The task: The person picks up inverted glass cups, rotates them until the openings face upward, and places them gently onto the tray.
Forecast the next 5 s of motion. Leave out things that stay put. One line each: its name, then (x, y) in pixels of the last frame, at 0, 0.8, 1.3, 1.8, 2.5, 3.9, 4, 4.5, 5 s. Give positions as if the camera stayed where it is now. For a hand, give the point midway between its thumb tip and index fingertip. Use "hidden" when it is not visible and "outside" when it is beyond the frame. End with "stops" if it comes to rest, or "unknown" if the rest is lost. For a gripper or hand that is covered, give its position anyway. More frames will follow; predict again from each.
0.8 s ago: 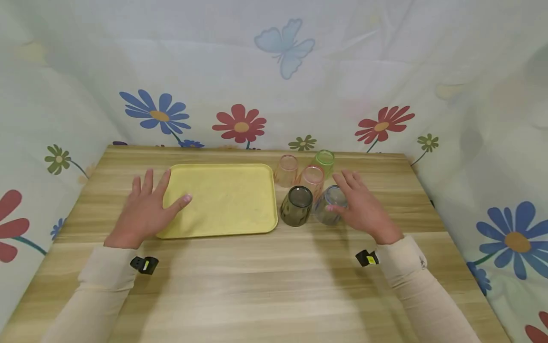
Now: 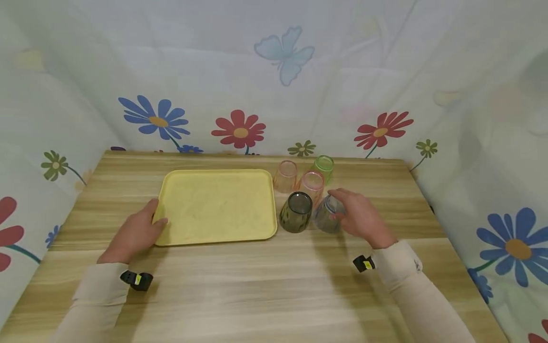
clear blue-tinted glass cup: (330, 213) (336, 210) (339, 200) (336, 192) (313, 183) (253, 179) (250, 179) (234, 178) (217, 177)
right hand: (323, 202) (333, 197) (336, 189) (330, 182) (307, 173) (246, 167) (242, 166) (225, 165) (210, 165)

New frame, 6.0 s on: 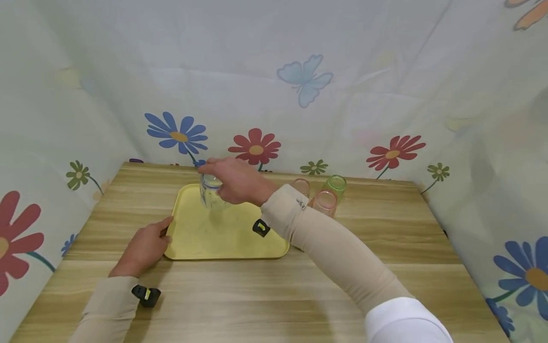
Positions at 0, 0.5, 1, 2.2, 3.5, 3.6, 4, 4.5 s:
clear blue-tinted glass cup: (213, 191) (205, 192) (201, 192) (200, 186) (199, 171) (199, 170) (199, 171) (190, 179)
left hand: (169, 225) (169, 225) (171, 226) (190, 194) (183, 184) (185, 183) (189, 182) (188, 174)
right hand: (206, 180) (199, 180) (195, 179) (204, 172) (182, 189) (181, 187) (183, 184) (188, 184)

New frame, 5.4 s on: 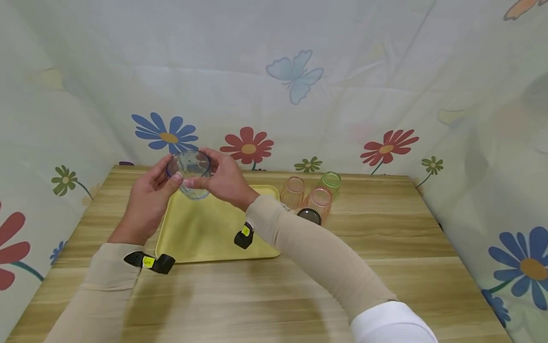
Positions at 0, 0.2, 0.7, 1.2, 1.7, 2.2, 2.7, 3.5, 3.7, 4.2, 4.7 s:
clear blue-tinted glass cup: (191, 173) (190, 172) (190, 173) (189, 178) (190, 181) (190, 186) stops
left hand: (175, 163) (174, 163) (175, 164) (174, 170) (176, 173) (177, 176) (175, 178) (173, 177) (171, 172) (175, 170) (177, 175)
right hand: (188, 165) (186, 165) (187, 166) (187, 170) (189, 173) (190, 175) (189, 178) (190, 178) (190, 176) (194, 174) (209, 177)

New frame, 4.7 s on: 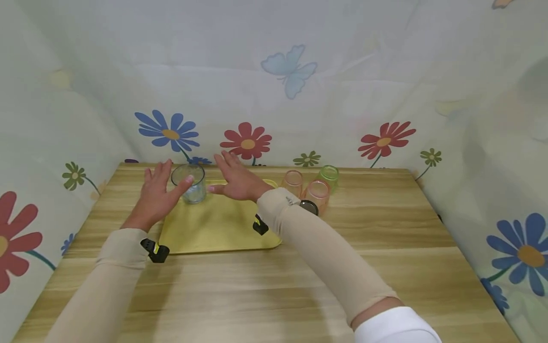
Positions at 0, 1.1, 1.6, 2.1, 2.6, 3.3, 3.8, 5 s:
dark smoky green glass cup: (308, 209) (308, 209) (308, 209) (308, 209) (308, 209) (308, 209) (300, 221) (300, 219)
left hand: (179, 169) (171, 195) (175, 208) (176, 210) (176, 214) (170, 214) (165, 215) (165, 215)
right hand: (209, 171) (257, 168) unknown

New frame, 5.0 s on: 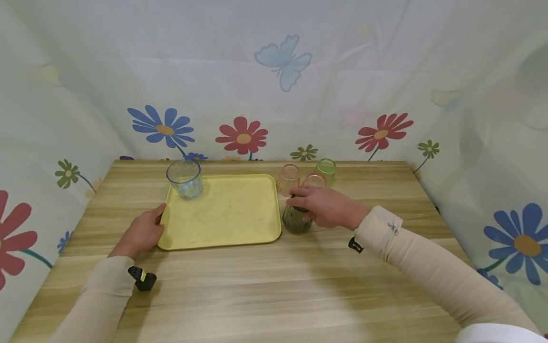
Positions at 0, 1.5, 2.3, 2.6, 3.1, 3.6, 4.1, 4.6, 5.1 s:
dark smoky green glass cup: (297, 214) (294, 201) (290, 196) (287, 194) (280, 192) (274, 192) (265, 191) (254, 190) (242, 189)
right hand: (290, 209) (286, 194) (284, 189) (280, 189) (273, 186) (266, 187) (257, 186) (246, 185) (234, 186)

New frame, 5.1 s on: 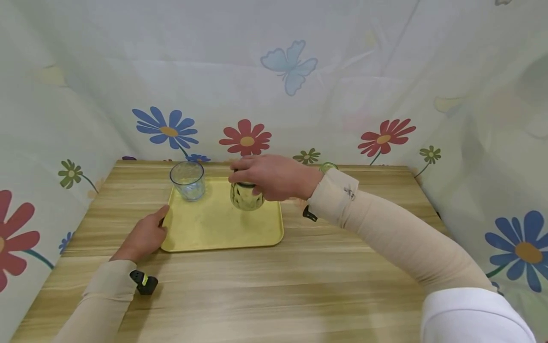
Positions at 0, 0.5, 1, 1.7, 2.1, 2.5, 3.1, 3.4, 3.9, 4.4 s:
dark smoky green glass cup: (247, 191) (241, 191) (236, 190) (227, 190) (225, 187) (224, 184) (230, 183) (229, 185) (229, 178) (229, 176)
left hand: (164, 215) (165, 215) (169, 216) (207, 206) (215, 193) (214, 189) (221, 187) (223, 187) (220, 175) (218, 168)
right hand: (239, 189) (233, 187) (229, 186) (224, 183) (226, 177) (227, 175) (228, 182) (226, 185) (227, 176) (235, 171)

